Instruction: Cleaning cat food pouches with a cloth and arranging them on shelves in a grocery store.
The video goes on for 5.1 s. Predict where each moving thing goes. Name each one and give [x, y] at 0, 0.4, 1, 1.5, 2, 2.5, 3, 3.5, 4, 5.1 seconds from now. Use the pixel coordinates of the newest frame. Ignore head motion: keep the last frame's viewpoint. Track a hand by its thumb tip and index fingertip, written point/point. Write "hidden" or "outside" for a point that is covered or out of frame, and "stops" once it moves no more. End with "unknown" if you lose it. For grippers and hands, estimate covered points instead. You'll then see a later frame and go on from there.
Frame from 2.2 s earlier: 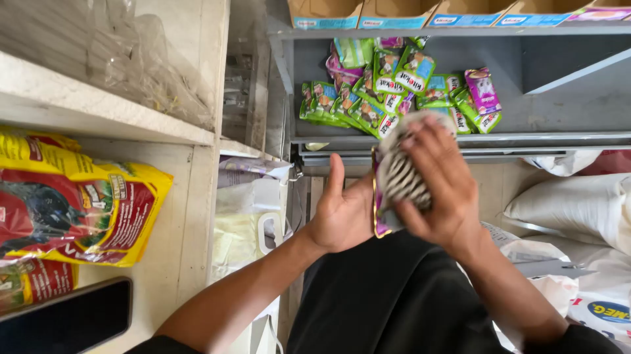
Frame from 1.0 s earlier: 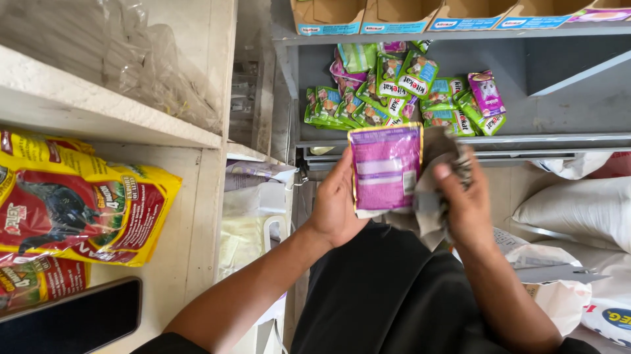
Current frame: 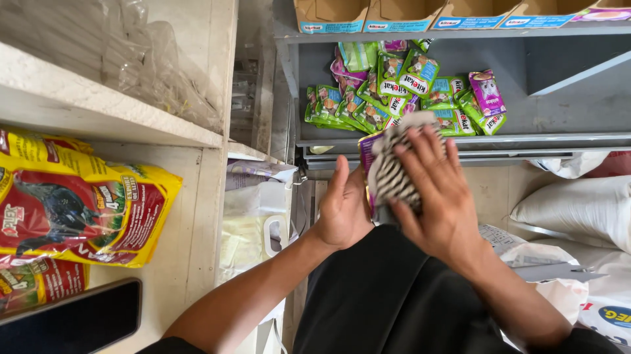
striped cleaning cloth: [399, 167] [399, 172] [399, 174] [399, 166] [391, 183] [395, 173] [400, 167] [388, 183] [393, 178] [389, 168]
purple Whiskas pouch: [369, 162] [378, 140] [373, 144] [398, 135] [426, 125] [396, 136] [369, 145] [390, 132] [386, 134] [371, 136]
left hand: [342, 157]/[401, 146] [343, 156]/[397, 154] [336, 160]/[398, 155] [332, 156]/[400, 152] [339, 163]/[387, 151] [340, 164]/[390, 149] [327, 156]/[391, 140] [334, 159]/[388, 152] [334, 154]/[391, 144] [331, 151]/[392, 150]
right hand: [390, 199]/[400, 147] [384, 214]/[390, 160] [380, 213]/[391, 158] [386, 198]/[396, 146] [381, 233]/[371, 176] [377, 216]/[382, 158] [388, 204]/[396, 147] [386, 229]/[374, 172] [381, 221]/[387, 165] [383, 209]/[382, 153]

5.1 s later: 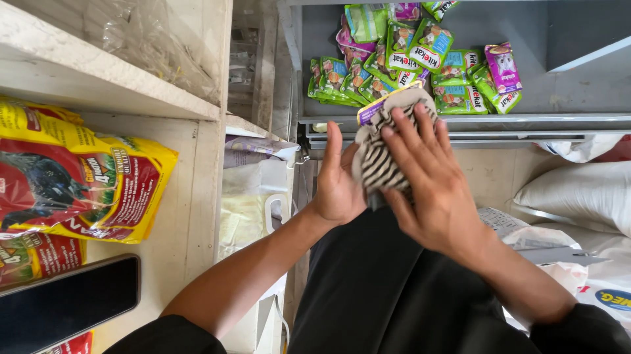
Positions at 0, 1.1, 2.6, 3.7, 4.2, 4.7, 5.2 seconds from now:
striped cleaning cloth: [391, 146] [383, 157] [463, 152] [450, 150] [393, 168] [409, 146] [390, 166]
purple Whiskas pouch: [373, 112] [377, 109] [365, 128] [377, 127] [420, 113] [381, 135] [407, 114]
left hand: [330, 129]/[395, 127] [320, 129]/[389, 121] [305, 116]/[382, 92] [312, 119]/[382, 105] [351, 133]/[413, 131] [332, 126]/[410, 112] [338, 135]/[402, 138]
right hand: [385, 189]/[385, 129] [383, 202]/[377, 145] [455, 189]/[463, 132] [449, 184]/[448, 135] [384, 213]/[375, 166] [404, 184]/[409, 127] [379, 212]/[375, 161]

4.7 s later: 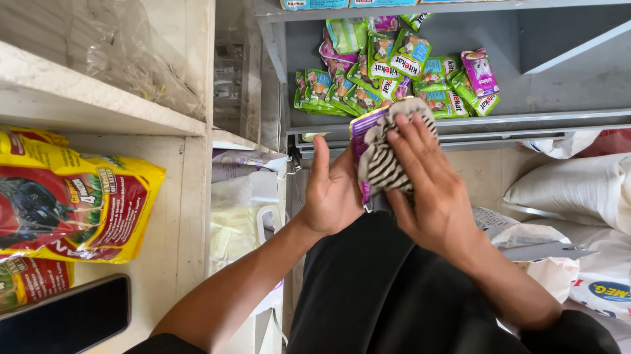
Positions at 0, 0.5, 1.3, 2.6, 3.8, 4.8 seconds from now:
striped cleaning cloth: [391, 152] [374, 173] [506, 189] outside outside outside
purple Whiskas pouch: [365, 143] [389, 121] [462, 172] outside outside outside
left hand: [317, 136]/[391, 119] [324, 144]/[385, 145] [402, 171]/[412, 146] outside outside outside
right hand: [390, 190]/[390, 134] [367, 218]/[359, 168] [479, 184]/[487, 182] outside outside outside

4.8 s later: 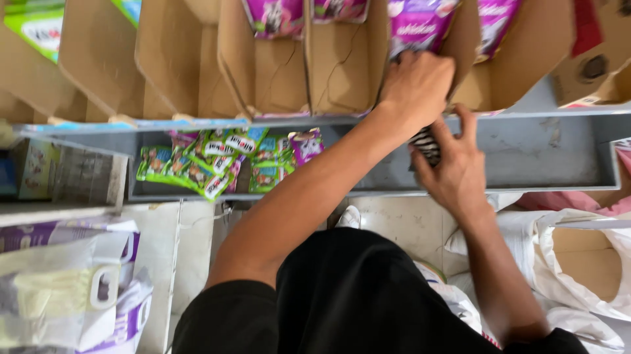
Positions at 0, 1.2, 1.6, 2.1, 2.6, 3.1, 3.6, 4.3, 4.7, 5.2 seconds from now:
striped cleaning cloth: [426, 148] [462, 166] [346, 201] [292, 204] [271, 177] [199, 174] [178, 198] [168, 179] [166, 195] [168, 181]
green Kitekat pouch: [205, 181] [205, 181] [236, 163] [217, 171] [164, 202] [87, 183] [47, 162] [28, 182] [39, 187] [52, 194]
left hand: [432, 95]/[433, 83] [230, 158]/[214, 147] [252, 163]/[242, 153] [254, 180]/[252, 163] [210, 194]/[240, 190] [167, 176]/[202, 168] [139, 179]/[178, 174] [130, 181]/[180, 164] [142, 186]/[186, 171] [143, 187]/[188, 169]
right hand: [416, 152]/[429, 111] [458, 156]/[452, 166] [350, 197]/[355, 182] [289, 187]/[305, 183] [260, 186]/[262, 152] [198, 211]/[197, 180] [173, 235]/[159, 197] [169, 217]/[155, 174] [165, 233]/[148, 186] [169, 220]/[154, 173]

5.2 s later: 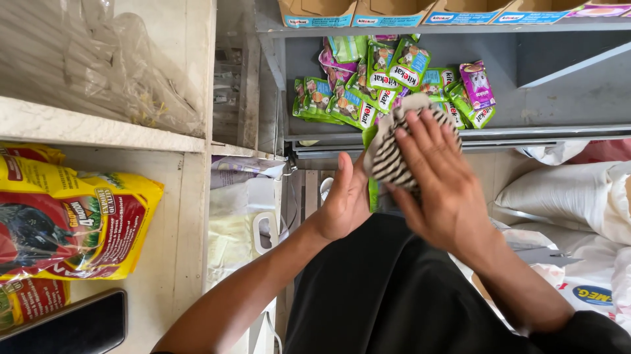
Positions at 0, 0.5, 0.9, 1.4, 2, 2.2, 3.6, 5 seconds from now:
striped cleaning cloth: [402, 148] [399, 155] [393, 156] [403, 146] [399, 151] [391, 167] [385, 170] [381, 177]
green Kitekat pouch: [372, 162] [368, 139] [368, 145] [368, 152] [369, 135] [377, 123] stops
left hand: [346, 155]/[400, 134] [346, 153]/[402, 135] [341, 153]/[394, 134] [338, 152]/[398, 130] [330, 148]/[387, 130] [330, 147]/[389, 130] [330, 145]/[385, 124] [319, 140]/[379, 129]
right hand: [387, 194]/[392, 138] [387, 194]/[387, 141] [377, 202]/[376, 147] [386, 189]/[394, 135] [389, 196]/[390, 141] [389, 204]/[384, 149] [390, 206]/[370, 160] [385, 219]/[366, 170]

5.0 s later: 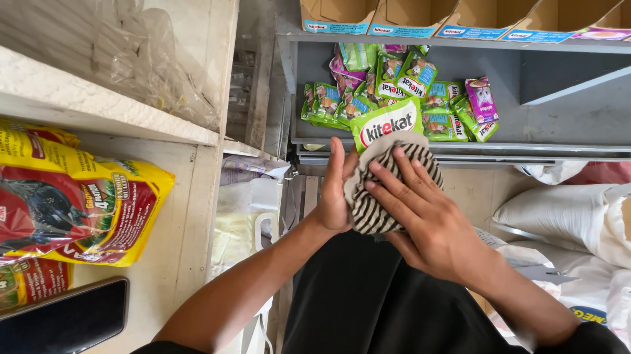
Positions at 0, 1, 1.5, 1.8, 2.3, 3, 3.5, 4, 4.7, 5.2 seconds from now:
striped cleaning cloth: [389, 184] [400, 160] [392, 175] [387, 179] [400, 161] [387, 187] [389, 173] [395, 157] [380, 189] [402, 159]
green Kitekat pouch: [387, 128] [381, 127] [389, 124] [390, 123] [380, 130] [376, 127] [377, 128] [372, 131] [365, 125] [355, 131]
left hand: [330, 145]/[388, 138] [337, 142]/[398, 133] [335, 144]/[398, 140] [334, 143]/[397, 142] [329, 144]/[394, 135] [327, 137]/[386, 127] [325, 137]/[393, 134] [326, 137]/[392, 133] [327, 133]/[364, 118] [328, 129]/[371, 114]
right hand: [391, 225]/[375, 176] [397, 203]/[391, 154] [392, 214]/[380, 166] [394, 220]/[375, 173] [393, 209]/[387, 159] [391, 228]/[375, 180] [387, 219]/[375, 172] [391, 206]/[382, 157] [381, 232]/[365, 188] [392, 208]/[385, 162]

